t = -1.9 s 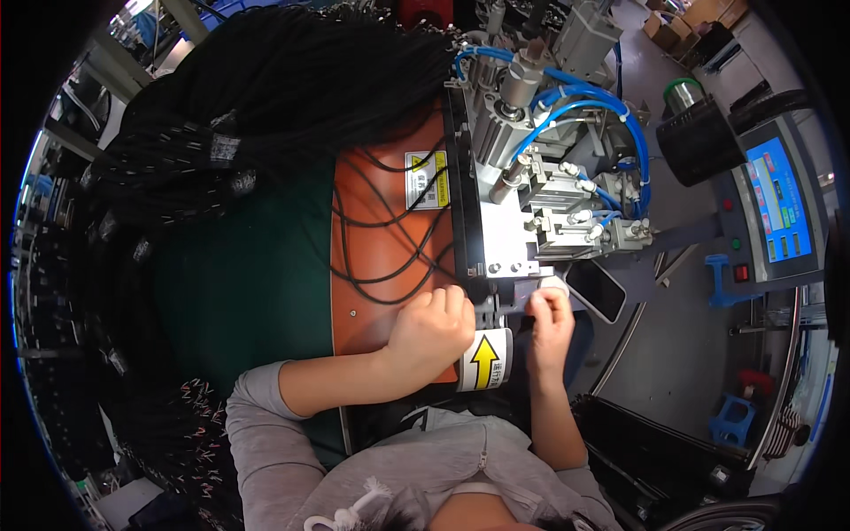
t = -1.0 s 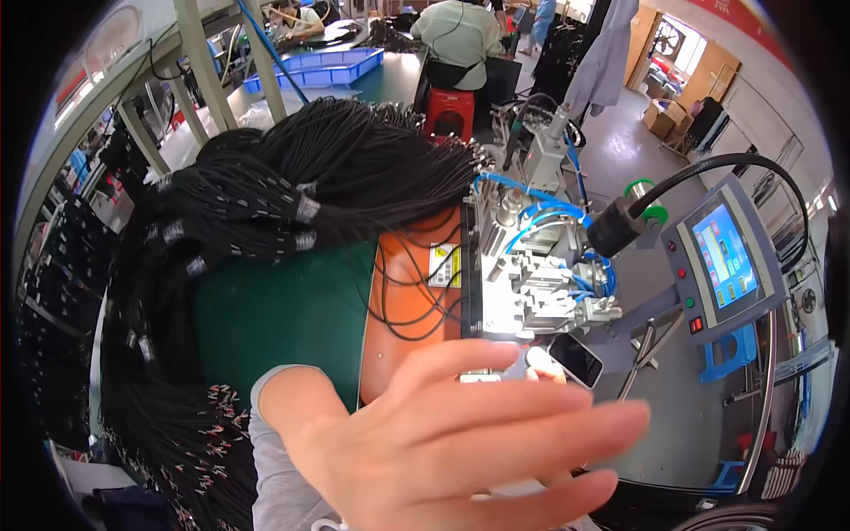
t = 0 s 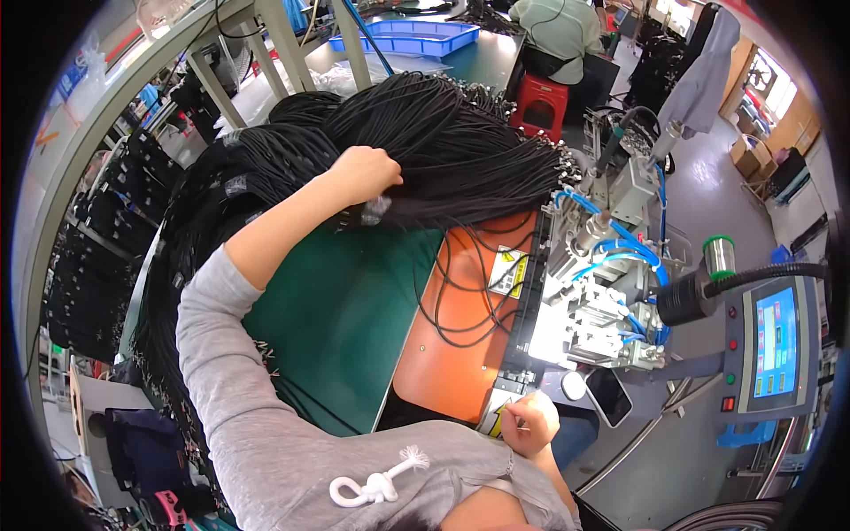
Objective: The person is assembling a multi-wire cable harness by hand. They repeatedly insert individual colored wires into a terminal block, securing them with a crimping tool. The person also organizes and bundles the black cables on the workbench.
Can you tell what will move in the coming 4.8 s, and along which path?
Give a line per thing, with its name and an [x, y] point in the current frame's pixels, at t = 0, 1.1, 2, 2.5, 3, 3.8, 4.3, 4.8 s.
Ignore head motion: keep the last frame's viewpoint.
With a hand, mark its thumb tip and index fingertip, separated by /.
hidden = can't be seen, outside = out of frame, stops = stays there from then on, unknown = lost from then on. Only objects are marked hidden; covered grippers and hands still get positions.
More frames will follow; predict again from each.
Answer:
taped bundle of black cables: [385, 183] [410, 46] hidden hidden hidden hidden hidden hidden
taped bundle of black cables with colored wire ends: hidden hidden outside outside hidden hidden [250, 221] [372, 218]
left hand: [395, 185]/[380, 184] [404, 61]/[393, 64] unknown
right hand: [505, 405]/[510, 406] [495, 388]/[498, 387] [496, 354]/[501, 351] outside unknown

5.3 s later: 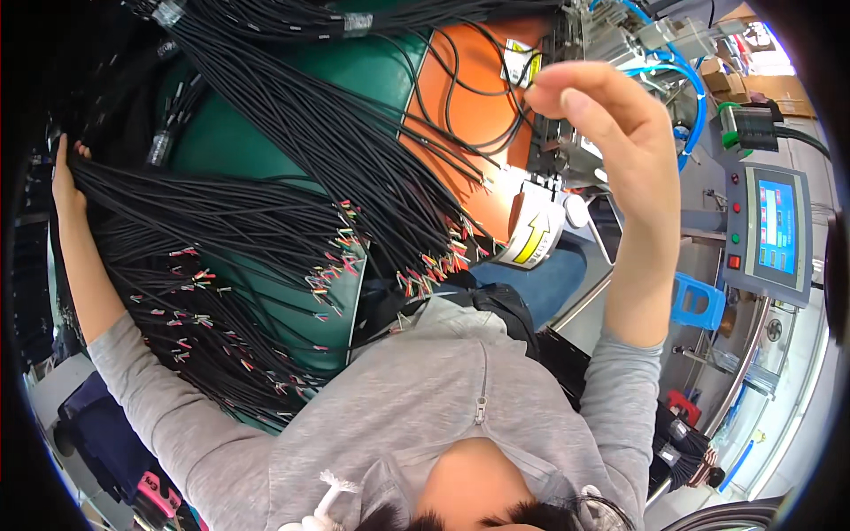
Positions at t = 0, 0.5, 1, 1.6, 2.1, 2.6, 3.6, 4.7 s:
taped bundle of black cables with colored wire ends: [252, 93] [271, 104] [278, 110] [217, 63] [286, 31] [281, 28] [298, 29] [397, 58]
left hand: [68, 138]/[76, 141] [99, 141]/[103, 144] unknown
right hand: [563, 93]/[535, 76] [442, 146]/[442, 126] [389, 134]/[387, 106] [304, 171]/[299, 126] [358, 134]/[356, 142] [364, 155]/[359, 159] [392, 113]/[368, 104] [624, 228]/[546, 208]

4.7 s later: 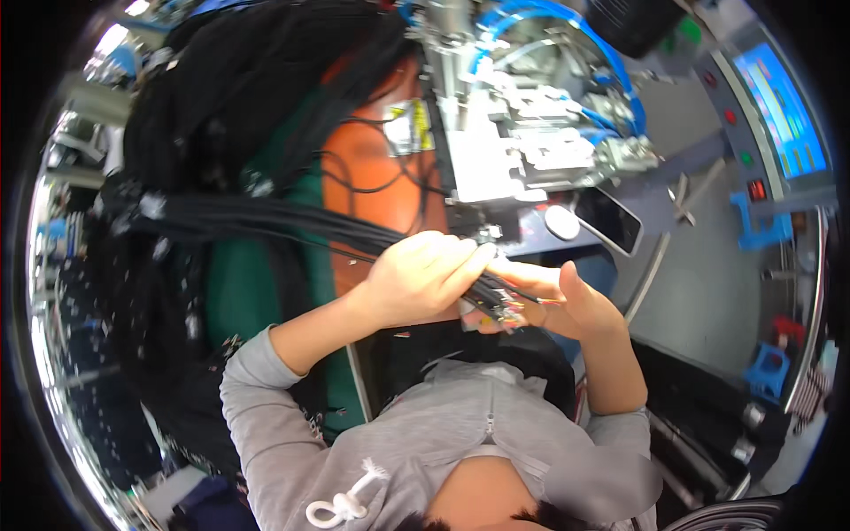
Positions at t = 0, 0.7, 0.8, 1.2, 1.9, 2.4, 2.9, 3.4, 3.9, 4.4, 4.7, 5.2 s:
taped bundle of black cables with colored wire ends: [286, 219] [322, 212] [314, 218] [316, 217] [322, 223] [322, 230] [324, 230] [323, 220] [311, 213] [326, 207] stops
left hand: [466, 287]/[488, 248] [473, 289]/[481, 265] [486, 280]/[487, 248] [477, 273]/[475, 255] [476, 273]/[479, 258] [474, 259]/[501, 242] [469, 254]/[496, 238] [468, 253]/[478, 237] [461, 256]/[467, 236] [479, 259]/[482, 237] stops
right hand: [562, 259]/[476, 273] [517, 271]/[524, 262] [492, 279]/[498, 265] [491, 251]/[504, 243] [502, 262]/[510, 265] [512, 236]/[514, 234] [508, 235]/[513, 239] [507, 230]/[509, 235] [482, 265]/[484, 246] [494, 249]/[511, 230] [492, 246]/[508, 228] [496, 247]/[503, 232]

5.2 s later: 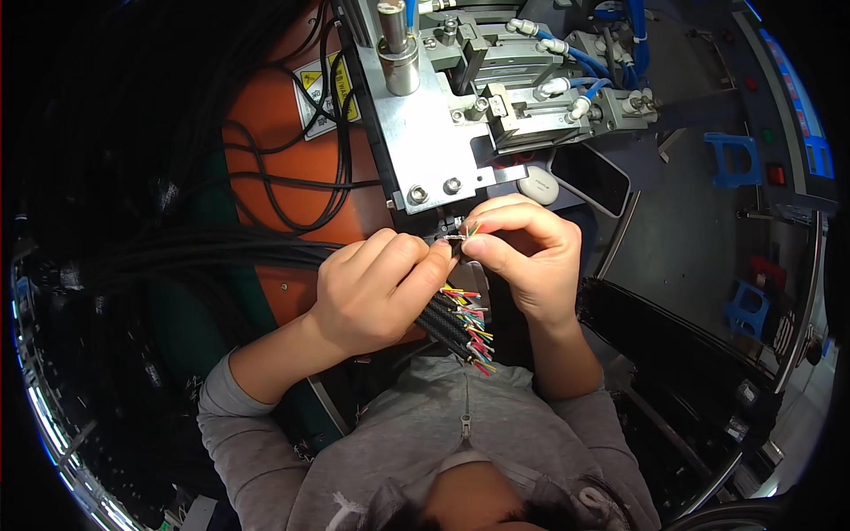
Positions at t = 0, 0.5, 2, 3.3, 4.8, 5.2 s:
left hand: [440, 264]/[441, 246] [427, 265]/[439, 240] [433, 246]/[443, 227] [464, 262]/[482, 228] [435, 266]/[466, 238] [436, 264]/[468, 250]
right hand: [461, 249]/[468, 228] [471, 241]/[485, 235] [464, 216]/[468, 214] [490, 242]/[501, 231] [477, 229]/[484, 224] [481, 242]/[489, 241]

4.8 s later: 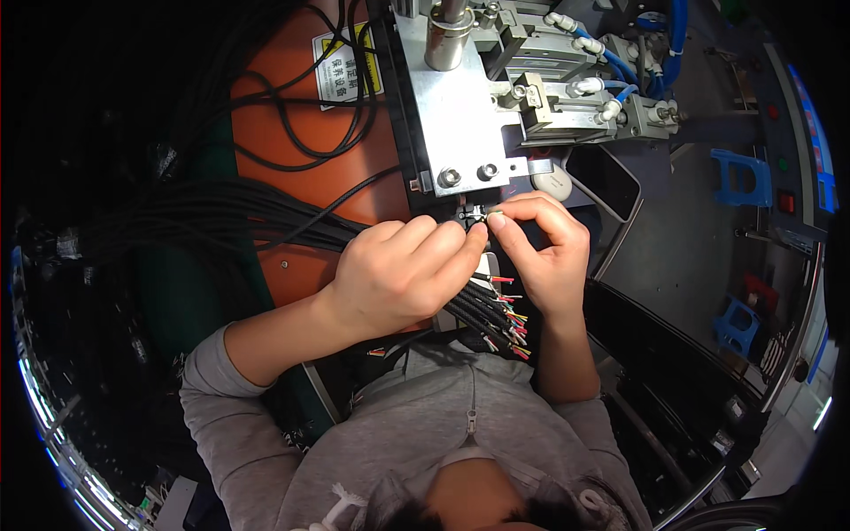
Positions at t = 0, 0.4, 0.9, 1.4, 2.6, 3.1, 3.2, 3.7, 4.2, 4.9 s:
left hand: [447, 254]/[482, 227] [448, 252]/[485, 241] [448, 241]/[485, 216] [443, 239]/[476, 214] [446, 254]/[462, 222] [461, 255]/[457, 232] [460, 251]/[455, 234] [439, 250]/[464, 223] [441, 242]/[477, 221] [444, 236]/[463, 213]
right hand: [493, 220]/[500, 216] [498, 233]/[505, 233] [496, 210]/[502, 208] [488, 210]/[496, 214] [477, 264]/[475, 248] [473, 240]/[496, 224] [470, 241]/[483, 224] [492, 243]/[507, 237] [491, 212]/[499, 210] [484, 208]/[484, 214]

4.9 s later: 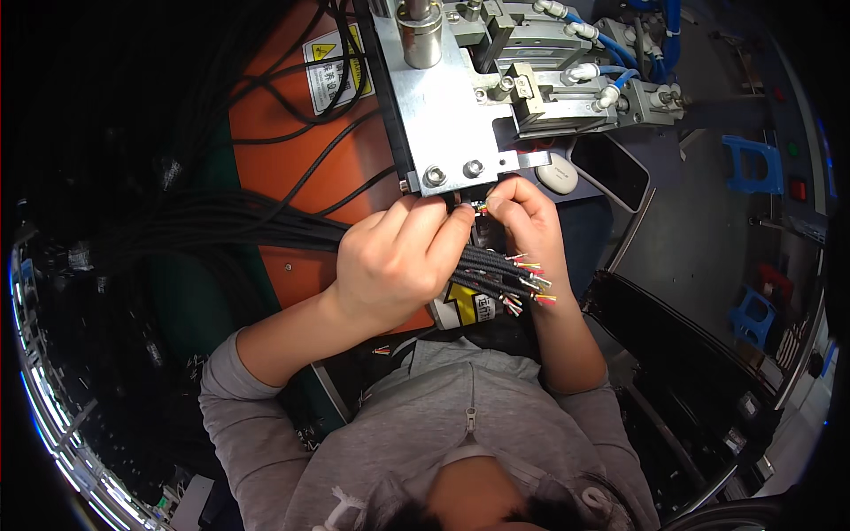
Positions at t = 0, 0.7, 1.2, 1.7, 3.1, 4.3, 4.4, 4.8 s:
left hand: [444, 234]/[463, 210] [437, 244]/[447, 221] [462, 271]/[463, 229] [456, 255]/[455, 246] [448, 247]/[474, 219] [447, 237]/[470, 215] [441, 242]/[478, 209] [432, 248]/[474, 213]
right hand: [486, 203]/[487, 210] [488, 266]/[485, 251] [473, 255]/[487, 239] [476, 231]/[490, 222] [491, 221]/[499, 221] [492, 205]/[499, 208] [491, 207]/[499, 208] [485, 210]/[491, 211]

